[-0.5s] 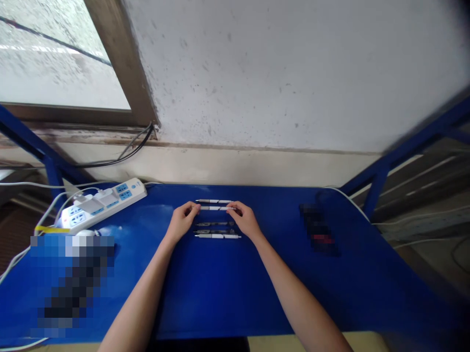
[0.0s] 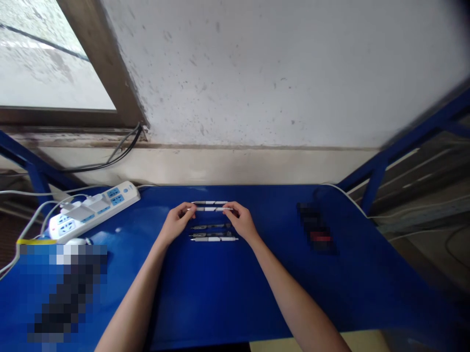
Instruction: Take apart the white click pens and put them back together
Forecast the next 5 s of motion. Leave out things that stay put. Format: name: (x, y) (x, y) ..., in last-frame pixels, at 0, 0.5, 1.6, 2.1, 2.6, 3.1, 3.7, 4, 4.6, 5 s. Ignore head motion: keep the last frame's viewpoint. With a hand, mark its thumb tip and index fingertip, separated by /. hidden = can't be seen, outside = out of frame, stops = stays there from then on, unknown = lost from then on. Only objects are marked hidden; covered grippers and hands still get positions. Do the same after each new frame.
white click pen (barrel): (213, 209) (213, 209) (213, 208) (223, 205) (230, 204) (230, 203) (226, 198) (228, 196) (234, 195) (236, 197)
grey pen grip section: (200, 209) (199, 211) (197, 209) (190, 207) (185, 206) (185, 206) (191, 203) stops
thin dark ink refill: hidden hidden hidden (205, 206) (203, 208) (214, 212) stops
left hand: (195, 208)/(197, 210) (196, 209)/(197, 215) (197, 211)/(196, 212) (192, 206)/(192, 207) (185, 206)/(185, 205) (186, 205)/(185, 205) (192, 206)/(193, 200) (194, 208)/(191, 205) (190, 205)/(193, 206) (193, 206)/(196, 208)
right hand: (225, 210)/(223, 209) (226, 209)/(224, 208) (226, 209)/(223, 207) (230, 206)/(228, 203) (236, 206)/(234, 203) (235, 205)/(232, 202) (235, 202)/(229, 199) (233, 202)/(231, 198) (241, 198)/(237, 202) (236, 201)/(238, 199)

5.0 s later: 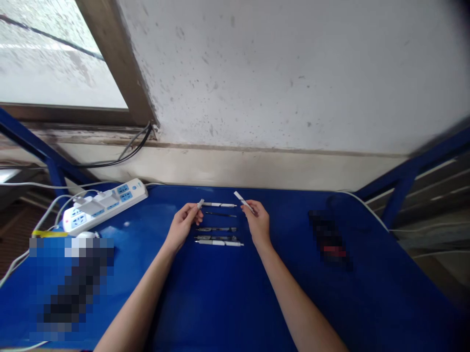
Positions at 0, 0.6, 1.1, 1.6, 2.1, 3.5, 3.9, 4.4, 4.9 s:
white click pen (barrel): (243, 201) (248, 210) (244, 213) (240, 207) (243, 213) (245, 212) (241, 206) (228, 213) (220, 213)
grey pen grip section: (200, 204) (198, 203) (199, 204) (195, 207) (198, 205) (202, 209) (202, 207) (206, 211) (206, 212)
right hand: (243, 205)/(245, 203) (250, 211)/(250, 213) (240, 214)/(239, 212) (233, 218)/(232, 218) (238, 212)/(236, 214) (246, 210)/(250, 210) (247, 206)/(242, 209) (237, 211)/(234, 209) (235, 212)/(229, 210)

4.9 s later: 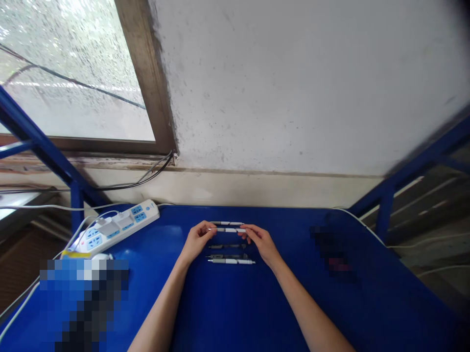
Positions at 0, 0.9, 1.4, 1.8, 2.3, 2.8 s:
right hand: (246, 229)/(240, 227) (247, 228)/(242, 225) (246, 228)/(240, 226) (246, 228)/(241, 226) (247, 228)/(241, 225) (255, 223)/(243, 222)

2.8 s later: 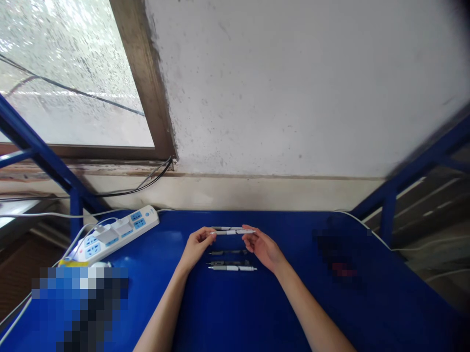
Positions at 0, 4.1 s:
white click pen (barrel): (235, 232) (232, 249)
grey pen grip section: (220, 233) (217, 250)

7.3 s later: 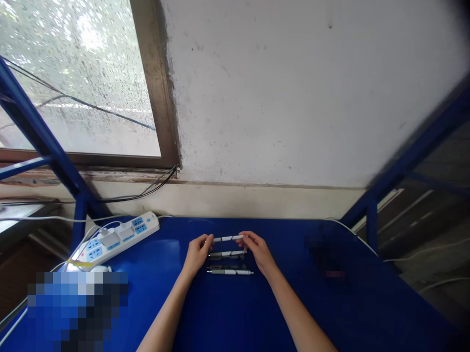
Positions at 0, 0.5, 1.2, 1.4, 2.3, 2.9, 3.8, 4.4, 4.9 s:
white click pen (barrel): (229, 239) (229, 237) (230, 238) (238, 235) (241, 236) (244, 229) (249, 229) (246, 232) (250, 236)
grey pen grip section: (217, 240) (216, 238) (215, 240) (208, 235) (207, 236) (208, 230) (206, 229) (209, 230) (206, 229)
left hand: (215, 237)/(215, 243) (215, 237)/(214, 241) (213, 234)/(212, 247) (210, 234)/(211, 236) (207, 233)/(207, 234) (208, 233)/(207, 231) (207, 232)/(208, 229) (210, 234)/(209, 228) (205, 230)/(210, 232)
right hand: (244, 235)/(239, 234) (244, 235)/(240, 235) (243, 236)/(239, 235) (249, 232)/(247, 232) (251, 233)/(249, 233) (251, 234)/(251, 233) (252, 231)/(246, 231) (247, 235)/(246, 233) (252, 239)/(251, 238)

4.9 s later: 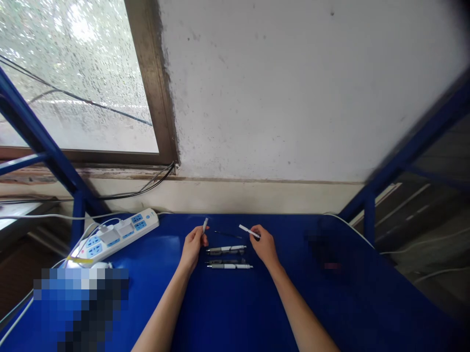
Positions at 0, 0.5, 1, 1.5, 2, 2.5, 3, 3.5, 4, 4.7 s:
grey pen grip section: (205, 225) (207, 226) (207, 227) (208, 225) (211, 226) (213, 229) (211, 232) (215, 236) (217, 235) (211, 229)
thin dark ink refill: (228, 235) (228, 235) (228, 235) (229, 235) (234, 225) (232, 227) (231, 231) (230, 234) (232, 236) (224, 226)
left hand: (204, 226)/(210, 228) (209, 229)/(206, 230) (209, 229)/(207, 230) (208, 228)/(208, 230) (210, 229)/(211, 228) (212, 231)/(212, 228) (213, 233)/(214, 229) (214, 231)/(212, 242) (221, 238)/(220, 235) (212, 231)/(211, 229)
right hand: (251, 234)/(250, 233) (248, 236)/(245, 232) (242, 237)/(240, 237) (243, 235)/(241, 237) (249, 228)/(247, 228) (248, 228)/(245, 230) (250, 226)/(247, 230) (248, 227)/(246, 229) (243, 230)/(239, 232) (250, 237)/(251, 239)

